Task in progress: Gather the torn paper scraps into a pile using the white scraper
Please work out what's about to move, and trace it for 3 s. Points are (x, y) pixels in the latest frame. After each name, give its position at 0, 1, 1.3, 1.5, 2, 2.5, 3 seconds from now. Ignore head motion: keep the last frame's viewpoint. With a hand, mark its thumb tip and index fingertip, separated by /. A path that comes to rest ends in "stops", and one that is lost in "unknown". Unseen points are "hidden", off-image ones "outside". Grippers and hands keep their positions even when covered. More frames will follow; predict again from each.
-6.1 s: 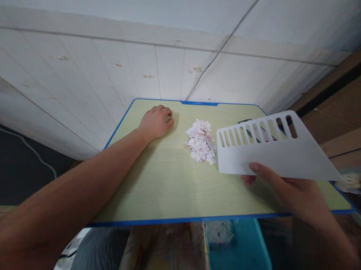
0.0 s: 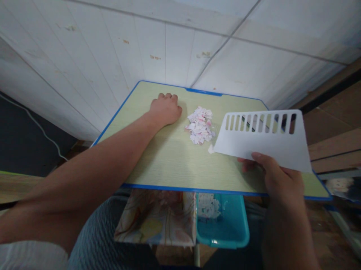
white slotted plastic scraper: (263, 140) (269, 142) (266, 140) (271, 139) (264, 142) (263, 143) (246, 144)
small white paper scrap: (211, 149) (210, 162) (210, 162) (210, 162) (208, 164) (207, 164) (196, 161)
right hand: (250, 151)/(249, 163) (255, 154)/(257, 157) (251, 152)/(252, 162) (253, 151)/(253, 159) (250, 156)/(252, 170) (247, 158)/(249, 174) (232, 162)/(232, 181)

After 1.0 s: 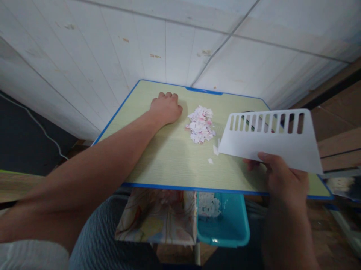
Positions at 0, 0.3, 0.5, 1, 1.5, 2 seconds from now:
white slotted plastic scraper: (270, 141) (267, 139) (271, 138) (264, 141) (263, 142) (247, 143)
small white paper scrap: (210, 161) (210, 161) (210, 161) (208, 164) (207, 163) (196, 160)
right hand: (256, 153)/(258, 157) (252, 151)/(252, 161) (254, 150)/(254, 159) (250, 155)/(253, 169) (248, 157)/(249, 173) (232, 161)/(233, 180)

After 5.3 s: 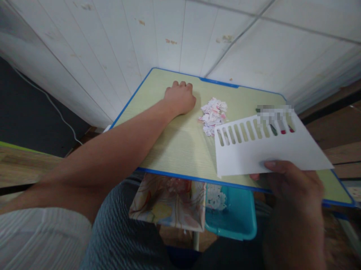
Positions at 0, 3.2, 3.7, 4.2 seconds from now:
white slotted plastic scraper: hidden (293, 141) (289, 144) (285, 147)
oblong white paper scrap: hidden (228, 154) (233, 166) (239, 180)

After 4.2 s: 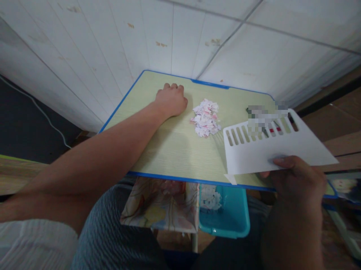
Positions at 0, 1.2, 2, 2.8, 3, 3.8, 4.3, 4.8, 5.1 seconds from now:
white slotted plastic scraper: (272, 146) (284, 135) (284, 137) (277, 145) (273, 150) (276, 146) (276, 146) (273, 151) (273, 151)
thin white paper sliver: hidden (224, 137) (227, 147) (227, 170) (228, 171) (230, 175) (231, 177) (236, 186) (234, 187)
right hand: (274, 157)/(284, 142) (264, 144)/(269, 143) (265, 145)/(270, 147) (277, 154)/(293, 148) (276, 157)/(290, 151) (278, 156)/(298, 156) (278, 157)/(297, 158) (278, 156)/(289, 162) (280, 158)/(289, 155)

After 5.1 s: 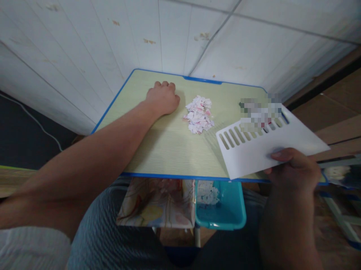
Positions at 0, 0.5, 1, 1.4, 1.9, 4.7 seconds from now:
white slotted plastic scraper: (266, 144) (267, 127) (256, 129) (235, 139) (233, 141) hidden
left hand: (175, 96)/(174, 90) (177, 96)/(174, 90) (177, 96)/(175, 89) (179, 97)/(176, 89) (177, 97)/(177, 90) (165, 92)/(167, 90)
right hand: (272, 150)/(281, 146) (251, 141)/(256, 146) (241, 142)/(244, 152) (225, 151)/(230, 168) (224, 155)/(229, 173) unknown

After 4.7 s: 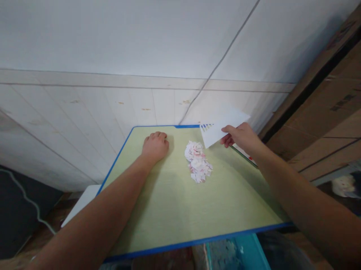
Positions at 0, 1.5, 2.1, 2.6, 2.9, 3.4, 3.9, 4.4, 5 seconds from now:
white slotted plastic scraper: hidden (257, 163) (261, 163) (268, 170) (268, 173) (262, 182) (261, 162) (251, 179) (232, 189)
square white paper scrap: hidden (211, 179) (216, 175) (225, 194) (232, 209) (240, 230) hidden hidden hidden
small pink paper scrap: hidden hidden (215, 180) (215, 180) (215, 180) (215, 180) (215, 180) (207, 200) (198, 229)
left hand: (163, 141)/(165, 138) (165, 140)/(166, 137) (170, 146)/(171, 142) (174, 143)/(174, 138) (174, 143)/(175, 137) (174, 143)/(173, 137) (175, 144)/(175, 138) (176, 144)/(176, 138) (178, 145)/(177, 137)

